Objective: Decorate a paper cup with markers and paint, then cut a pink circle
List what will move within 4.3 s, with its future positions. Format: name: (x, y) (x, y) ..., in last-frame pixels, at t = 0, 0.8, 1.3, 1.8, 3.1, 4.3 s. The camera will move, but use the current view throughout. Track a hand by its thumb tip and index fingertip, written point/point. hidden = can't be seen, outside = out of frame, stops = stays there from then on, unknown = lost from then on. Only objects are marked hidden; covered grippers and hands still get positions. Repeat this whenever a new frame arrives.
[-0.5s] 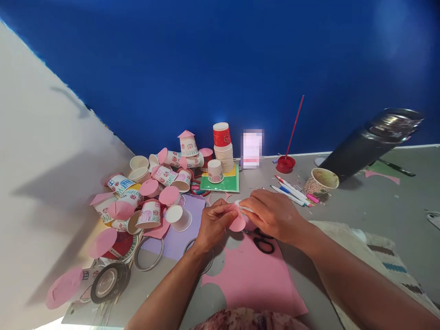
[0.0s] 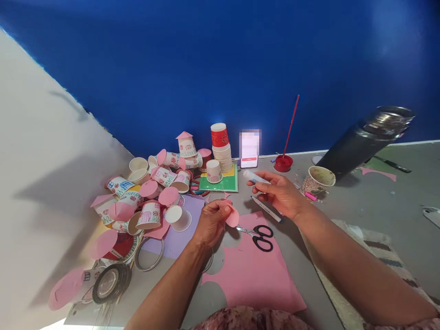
white glue tube: (256, 178) (250, 197) (249, 202) (249, 204) (249, 200) (236, 207)
left hand: (232, 206)/(229, 211) (235, 213)/(234, 217) (241, 214)/(238, 218) (240, 214)/(236, 220) (239, 214)/(234, 214) (230, 215)/(226, 223)
right hand: (254, 184)/(250, 175) (236, 209)/(239, 205) (239, 209)/(247, 214) (237, 211)/(247, 214) (237, 205)/(240, 207) (237, 208)/(237, 208)

